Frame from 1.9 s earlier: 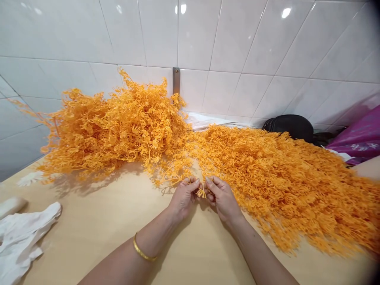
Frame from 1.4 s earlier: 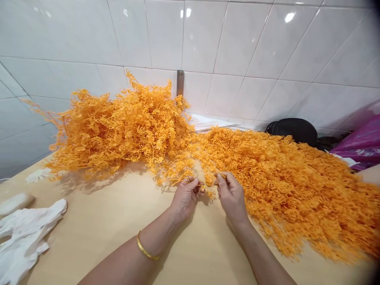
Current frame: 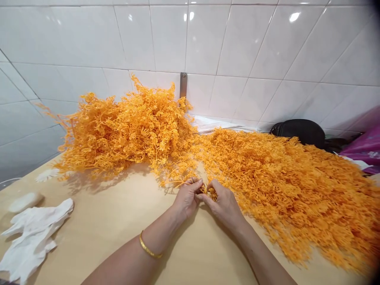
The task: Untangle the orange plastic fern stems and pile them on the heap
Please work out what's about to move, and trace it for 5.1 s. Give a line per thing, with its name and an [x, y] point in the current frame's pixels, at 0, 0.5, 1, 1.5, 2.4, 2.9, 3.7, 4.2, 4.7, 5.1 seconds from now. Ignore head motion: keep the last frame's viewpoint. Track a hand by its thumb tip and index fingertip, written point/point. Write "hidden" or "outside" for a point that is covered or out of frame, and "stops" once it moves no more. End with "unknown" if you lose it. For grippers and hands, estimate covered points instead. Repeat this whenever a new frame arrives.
tangled orange plastic fern stems: [188, 176] [187, 174] [192, 183] [202, 179] [189, 173] [195, 167] [201, 172] [196, 171] [198, 173] [194, 170]
left hand: [205, 180]/[200, 183] [206, 180]/[201, 184] [228, 220]/[223, 227] [219, 247]/[216, 253] [193, 175]/[189, 176] [193, 166]/[193, 177] [204, 176]/[205, 181] [184, 162]/[196, 177] [191, 167]/[196, 169] [176, 160]/[190, 171]
right hand: [202, 193]/[209, 194] [220, 195]/[231, 210] [207, 195]/[206, 200] [210, 193]/[210, 203] [200, 194]/[197, 205] [210, 173]/[209, 178] [217, 170]/[218, 173] [205, 186]/[205, 166] [219, 175]/[218, 164] [220, 173]/[218, 166]

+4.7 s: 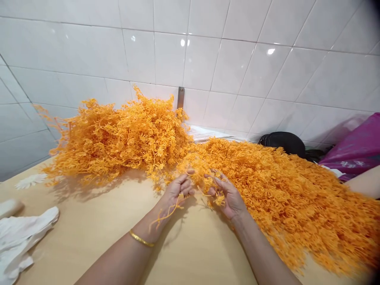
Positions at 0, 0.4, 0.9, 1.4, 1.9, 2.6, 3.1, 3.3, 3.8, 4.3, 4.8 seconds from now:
left hand: [188, 173]/[192, 175] [173, 167]/[186, 177] [197, 180]/[197, 188] [195, 182]/[190, 182] [198, 188]/[193, 187] [196, 188]/[192, 189] [198, 195]/[189, 194] [199, 191]/[189, 190] [200, 197]/[194, 193] [197, 194]/[188, 193] [204, 196]/[199, 194]
right hand: [215, 180]/[213, 170] [216, 178]/[214, 172] [211, 181]/[213, 176] [204, 188]/[202, 181] [212, 180]/[215, 184] [227, 171]/[225, 175] [247, 169]/[241, 175] [229, 171]/[227, 176] unknown

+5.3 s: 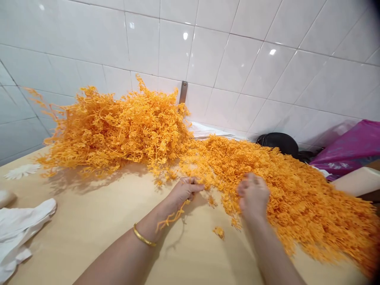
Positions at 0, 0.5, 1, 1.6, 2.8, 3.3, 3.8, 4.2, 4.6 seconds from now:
left hand: [209, 189]/[197, 190] [210, 198]/[206, 197] [207, 189]/[201, 191] [205, 188]/[203, 188] [209, 192]/[201, 195] [205, 182]/[202, 183] [201, 175]/[205, 180] [201, 179]/[198, 179] [197, 181]/[198, 181]

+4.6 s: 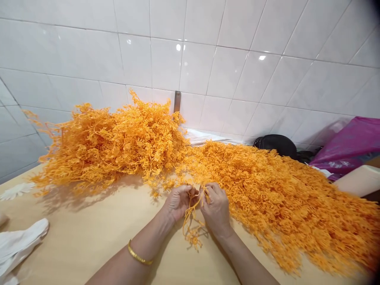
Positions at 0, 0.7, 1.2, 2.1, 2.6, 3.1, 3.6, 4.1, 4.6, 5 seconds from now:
tangled orange plastic fern stems: [195, 185] [194, 185] [195, 184] [187, 183] [187, 184] [191, 183] [193, 186] [193, 188] [187, 188] [184, 187]
orange plastic fern sprig: hidden hidden hidden hidden hidden hidden hidden [208, 172] [204, 166] [231, 155]
left hand: [193, 190]/[194, 190] [187, 181]/[194, 186] [188, 181]/[200, 190] [186, 179]/[191, 183] [192, 183]/[191, 185] [191, 182]/[193, 187] [198, 189]/[196, 195] [202, 193]/[198, 199] [197, 186]/[195, 192] [191, 184]/[189, 191]
right hand: [203, 191]/[201, 194] [200, 192]/[201, 197] [204, 198]/[199, 187] [199, 196]/[193, 190] [196, 198]/[190, 185] [216, 181]/[209, 183] [212, 182]/[212, 189] [218, 176]/[217, 186] [207, 169]/[207, 174] [235, 151]/[230, 159]

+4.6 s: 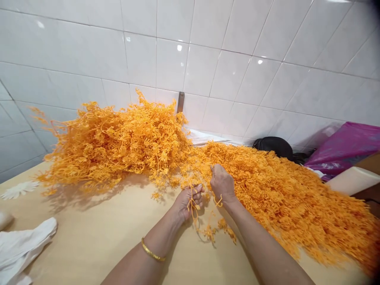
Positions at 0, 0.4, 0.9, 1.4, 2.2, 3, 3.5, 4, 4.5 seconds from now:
orange plastic fern sprig: [209, 166] [234, 156] [223, 163] [239, 163] hidden hidden hidden hidden hidden
left hand: [203, 185]/[202, 191] [197, 183]/[195, 190] [198, 184]/[195, 192] [202, 187]/[199, 194] [206, 189]/[201, 197] [208, 193]/[206, 198] [212, 196]/[204, 199] [211, 193]/[204, 198] [209, 194]/[207, 192]
right hand: [212, 169]/[212, 174] [239, 152]/[234, 160] [224, 168]/[222, 173] [241, 157]/[241, 165] [213, 168]/[217, 176] [210, 175]/[212, 183] [228, 170]/[226, 168] [209, 189]/[211, 193] [215, 196]/[223, 201]

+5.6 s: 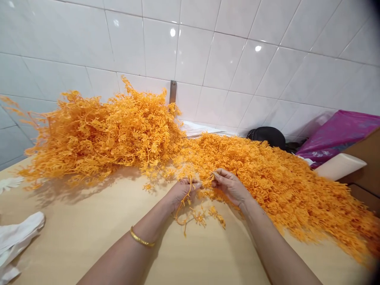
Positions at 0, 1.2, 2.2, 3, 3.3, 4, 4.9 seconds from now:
tangled orange plastic fern stems: [194, 177] [183, 178] [192, 176] [193, 181] [193, 181] [198, 181] [194, 179]
left hand: [204, 185]/[202, 189] [192, 177]/[192, 181] [192, 179]/[191, 180] [196, 183]/[194, 188] [197, 186]/[195, 190] [200, 184]/[195, 198] [197, 188]/[196, 195]
right hand: [216, 175]/[217, 178] [196, 216]/[190, 205] [202, 179]/[204, 184] [206, 179]/[208, 168] [204, 177]/[201, 171] [206, 172]/[206, 177] [192, 181]/[191, 178]

